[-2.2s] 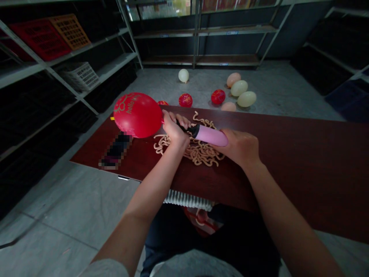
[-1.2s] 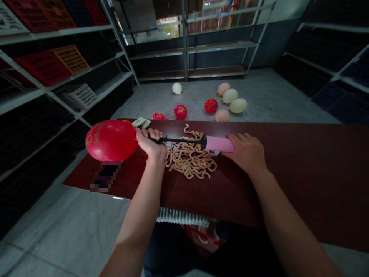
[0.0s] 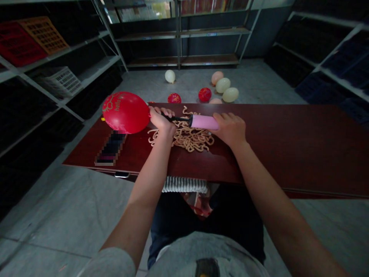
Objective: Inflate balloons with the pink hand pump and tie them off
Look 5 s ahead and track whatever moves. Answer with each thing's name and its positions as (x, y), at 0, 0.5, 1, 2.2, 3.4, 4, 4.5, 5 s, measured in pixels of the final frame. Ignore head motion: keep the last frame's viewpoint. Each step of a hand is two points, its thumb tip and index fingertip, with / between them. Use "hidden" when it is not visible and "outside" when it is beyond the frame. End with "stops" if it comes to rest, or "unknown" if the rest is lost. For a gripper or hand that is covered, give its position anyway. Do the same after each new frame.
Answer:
red Hello Kitty balloon: (126, 112) (106, 113) (125, 102) (103, 113) (125, 114) (107, 122) (122, 108) (131, 110)
pink hand pump: (198, 122) (207, 117) (198, 125) (211, 118) (194, 122) (213, 117) (204, 124) (200, 124)
left hand: (150, 104)/(159, 115) (135, 101)/(145, 112) (157, 101)/(164, 115) (132, 99)/(142, 112) (152, 104)/(159, 114) (134, 103)/(144, 114) (150, 100)/(159, 114) (161, 100)/(171, 114)
right hand: (210, 127)/(215, 117) (220, 122)/(223, 113) (204, 133)/(210, 125) (222, 123)/(226, 114) (205, 128)/(203, 115) (225, 123)/(225, 111) (207, 132)/(213, 120) (203, 131)/(210, 120)

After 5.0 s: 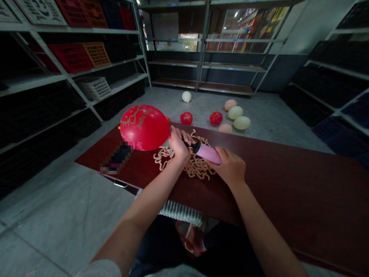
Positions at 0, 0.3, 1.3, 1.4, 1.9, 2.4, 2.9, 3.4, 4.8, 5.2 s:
red Hello Kitty balloon: (145, 128) (142, 128) (80, 71) (104, 58) (165, 107) (126, 120) outside (183, 74) (129, 59) (152, 101)
pink hand pump: (205, 152) (204, 151) (218, 163) (221, 160) (221, 158) (212, 160) (216, 154) (224, 149) (218, 150) (215, 151)
left hand: (173, 124)/(179, 138) (170, 123)/(176, 136) (156, 83)/(167, 110) (172, 81)/(181, 109) (203, 115)/(205, 134) (166, 119)/(167, 130) (152, 74)/(161, 98) (213, 99)/(213, 121) (190, 93)/(194, 114) (194, 112)/(197, 127)
right hand: (207, 158)/(215, 149) (208, 159)/(216, 149) (215, 168)/(222, 159) (216, 168)/(223, 159) (218, 166)/(226, 158) unknown

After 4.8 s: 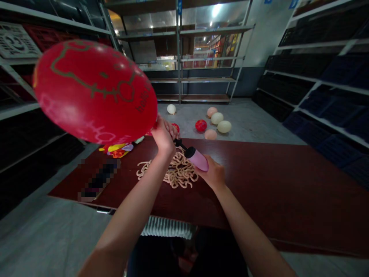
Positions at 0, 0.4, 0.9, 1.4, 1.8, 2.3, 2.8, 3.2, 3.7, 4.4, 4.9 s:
red Hello Kitty balloon: (96, 92) (127, 122) (88, 139) (68, 89) (143, 103) (117, 133) (71, 137) (70, 74) (144, 101) (89, 138) (83, 82)
pink hand pump: (195, 157) (194, 158) (183, 165) (188, 159) (195, 156) (187, 160) (182, 164) (193, 156) (196, 155) (182, 163) (196, 156)
left hand: (159, 112)/(165, 129) (169, 126)/(174, 139) (136, 134)/(136, 142) (130, 109)/(136, 124) (173, 120)/(177, 134) (158, 133)/(160, 141) (122, 126)/(126, 137) (140, 103)/(147, 119) (177, 121)/(179, 134) (132, 131)/(134, 139) (149, 105)/(156, 122)
right hand: (196, 166)/(201, 157) (196, 166)/(201, 157) (190, 172)/(194, 161) (192, 169)/(197, 159) (195, 165)/(202, 157) (191, 169)/(197, 160) (189, 172)/(193, 161) (195, 166)/(200, 156) (197, 164)/(201, 156) (190, 173)/(193, 160) (198, 164)/(204, 156)

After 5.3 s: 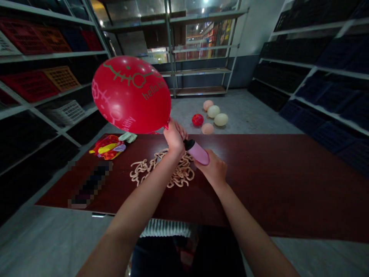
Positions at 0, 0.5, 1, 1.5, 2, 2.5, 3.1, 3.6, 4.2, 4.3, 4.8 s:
red Hello Kitty balloon: (131, 95) (108, 133) (53, 130) (93, 34) (112, 101) (57, 138) outside (148, 82) (56, 123) (48, 122) (123, 53)
pink hand pump: (196, 150) (182, 158) (179, 161) (195, 151) (188, 153) (179, 160) (196, 152) (193, 151) (179, 162) (178, 161) (194, 153)
left hand: (171, 116)/(176, 130) (146, 130)/(147, 138) (110, 120)/(115, 132) (165, 95)/(171, 117) (161, 117)/(164, 130) (116, 127)/(118, 136) (158, 82)/(162, 103) (174, 119)/(175, 128) (118, 124)/(118, 133) (113, 121)/(116, 131) (168, 100)/(169, 116)
right hand: (195, 159)/(202, 152) (189, 166)/(193, 156) (187, 168)/(192, 157) (194, 160)/(200, 154) (191, 162)/(197, 156) (187, 168)/(190, 158) (194, 160)/(201, 155) (192, 160)/(200, 155) (187, 167)/(192, 158) (187, 166)/(192, 158) (194, 161)/(196, 155)

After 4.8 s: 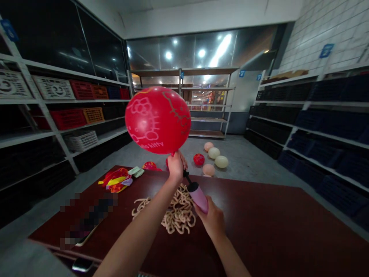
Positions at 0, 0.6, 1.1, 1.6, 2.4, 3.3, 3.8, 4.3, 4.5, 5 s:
red Hello Kitty balloon: (158, 120) (164, 136) (101, 155) (114, 122) (138, 140) (110, 138) (167, 124) (130, 138) (110, 150) (118, 139)
pink hand pump: (197, 195) (191, 194) (182, 202) (194, 197) (191, 195) (190, 198) (200, 192) (190, 196) (186, 200) (192, 196)
left hand: (180, 148)/(180, 160) (177, 159)/(175, 168) (139, 160)/(138, 167) (158, 140)/(161, 153) (170, 158)/(170, 169) (149, 147)/(154, 159) (186, 158)/(188, 167) (161, 156)/(161, 164) (144, 155)/(146, 164) (153, 143)/(157, 155)
right hand: (196, 203)/(198, 197) (193, 203)/(196, 196) (188, 211)/(192, 200) (194, 205)/(200, 199) (192, 205)/(199, 199) (193, 208)/(201, 198) (198, 201)/(205, 197) (193, 207)/(198, 197) (192, 209)/(194, 198) (195, 205)/(202, 197)

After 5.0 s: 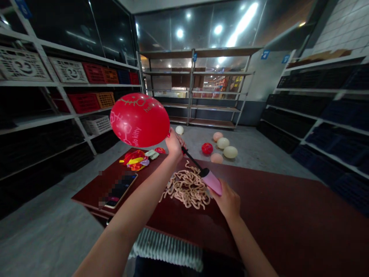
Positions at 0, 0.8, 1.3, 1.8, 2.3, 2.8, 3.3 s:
red Hello Kitty balloon: (140, 120) (190, 115) (120, 133) (126, 122) (175, 124) (133, 131) (114, 145)
pink hand pump: (209, 178) (212, 176) (202, 182) (212, 179) (217, 177) (204, 180) (201, 183)
left hand: (172, 127)/(176, 138) (199, 146)/(199, 152) (157, 134)/(161, 145) (165, 129)/(172, 141) (201, 146)/(203, 155) (168, 142)/(168, 150) (152, 143)/(155, 151)
right hand: (210, 186)/(216, 180) (212, 184)/(218, 179) (206, 189)/(212, 181) (213, 188)/(221, 182) (216, 186)/(225, 182) (211, 189)/(214, 181) (208, 191)/(210, 181)

